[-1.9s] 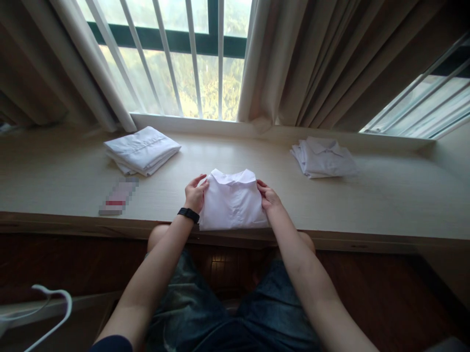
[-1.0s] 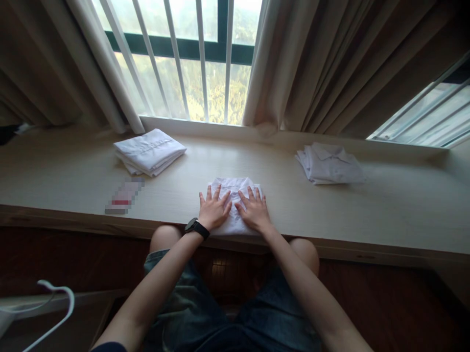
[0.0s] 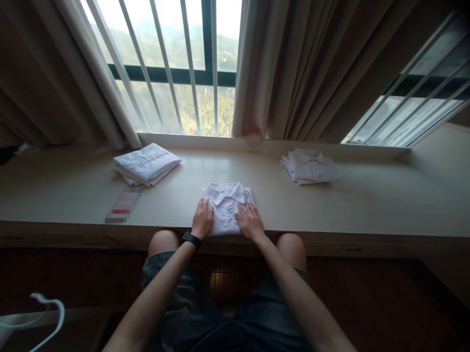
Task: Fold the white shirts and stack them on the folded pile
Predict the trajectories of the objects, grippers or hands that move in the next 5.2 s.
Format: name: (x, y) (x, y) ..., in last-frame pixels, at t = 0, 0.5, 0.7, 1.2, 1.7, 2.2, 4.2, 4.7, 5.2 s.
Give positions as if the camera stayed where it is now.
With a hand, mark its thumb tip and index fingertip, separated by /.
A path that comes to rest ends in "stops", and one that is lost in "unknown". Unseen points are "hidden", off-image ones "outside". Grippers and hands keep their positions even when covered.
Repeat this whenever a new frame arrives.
folded white collared shirt: (228, 208) (229, 210) (230, 208) (229, 209) (228, 209) (228, 210) hidden (313, 161) (316, 164)
left hand: (211, 207)/(208, 198) (212, 191)/(208, 188) (210, 191)/(207, 187) (221, 207)/(222, 196) (216, 210)/(216, 200) (211, 231)/(212, 233) unknown
right hand: (237, 213)/(238, 203) (246, 191)/(249, 189) (249, 191)/(252, 190) (233, 198)/(234, 188) (238, 207)/(237, 198) (252, 228)/(253, 232) unknown

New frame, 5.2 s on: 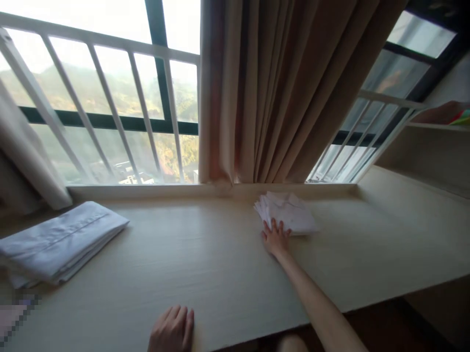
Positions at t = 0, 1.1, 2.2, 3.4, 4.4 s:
white long-sleeved shirt: (65, 238) (67, 236) (54, 335) outside hidden
left hand: (193, 313)/(191, 325) (76, 239)/(77, 234) (28, 173)/(73, 169) outside unknown
right hand: (265, 233)/(266, 223) (244, 269)/(242, 259) unknown

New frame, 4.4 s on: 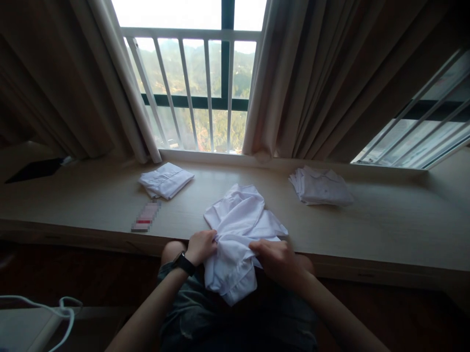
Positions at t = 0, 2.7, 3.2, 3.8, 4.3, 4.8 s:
white long-sleeved shirt: (239, 240) (255, 188) (250, 182) (258, 177) (245, 206) (241, 211)

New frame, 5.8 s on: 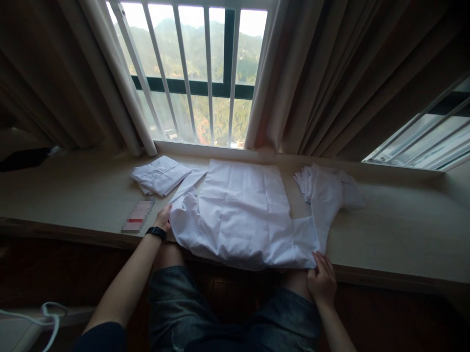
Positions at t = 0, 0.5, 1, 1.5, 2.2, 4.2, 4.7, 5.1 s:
left hand: (176, 205)/(177, 206) (189, 219)/(188, 220) (192, 201)/(188, 191) (181, 190)/(167, 184) (196, 202)/(192, 193) (146, 157)/(146, 154) (206, 190)/(205, 176) (217, 218)/(217, 208)
right hand: (313, 268)/(312, 253) (289, 247)/(285, 235) (247, 232)/(244, 222) (247, 231)/(244, 221) (247, 231)/(244, 221) (247, 230)/(244, 219) (246, 229)/(244, 218) (256, 226)/(255, 215)

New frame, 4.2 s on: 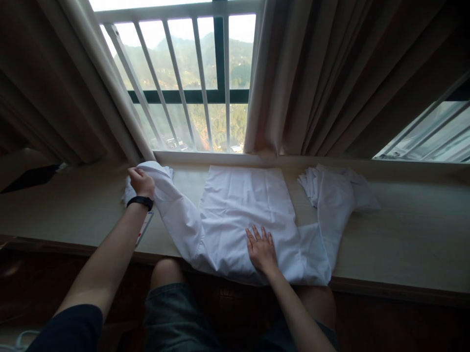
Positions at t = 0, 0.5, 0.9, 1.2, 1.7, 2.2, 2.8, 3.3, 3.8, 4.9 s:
left hand: (140, 171)/(141, 168) (204, 201)/(202, 186) (217, 230)/(217, 218) stops
right hand: (249, 242)/(246, 229) (249, 241)/(246, 228) (259, 237)/(258, 225) (288, 239)/(286, 228) (346, 247)/(353, 234) unknown

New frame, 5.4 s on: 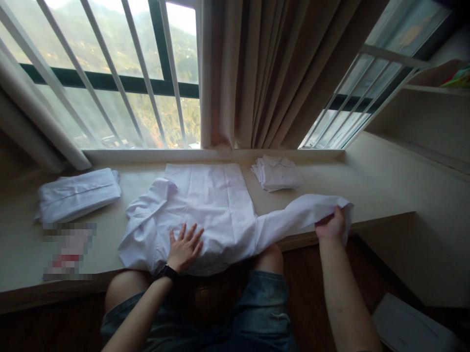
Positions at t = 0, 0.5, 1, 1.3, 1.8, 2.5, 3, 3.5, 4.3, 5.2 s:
white long-sleeved shirt: (207, 217) (206, 216) (207, 216) (207, 216) (197, 217) (195, 219) (196, 218) (199, 219) (199, 219) (203, 218)
left hand: (201, 243)/(204, 229) (199, 241)/(199, 226) (191, 238)/(192, 225) (189, 238)/(190, 225) (189, 239)/(190, 226) (188, 240)/(189, 227) (188, 240)/(189, 227) (189, 239)/(190, 227) (189, 239)/(190, 227) (199, 171)/(200, 173)
right hand: (334, 208)/(332, 203) (324, 216)/(327, 211) (319, 213)/(323, 206) (304, 196)/(307, 188) (243, 170)/(243, 172) (190, 185)/(190, 180) (238, 249)/(240, 243) (234, 263)/(240, 261) (243, 260)/(243, 261) (246, 216)/(246, 214)

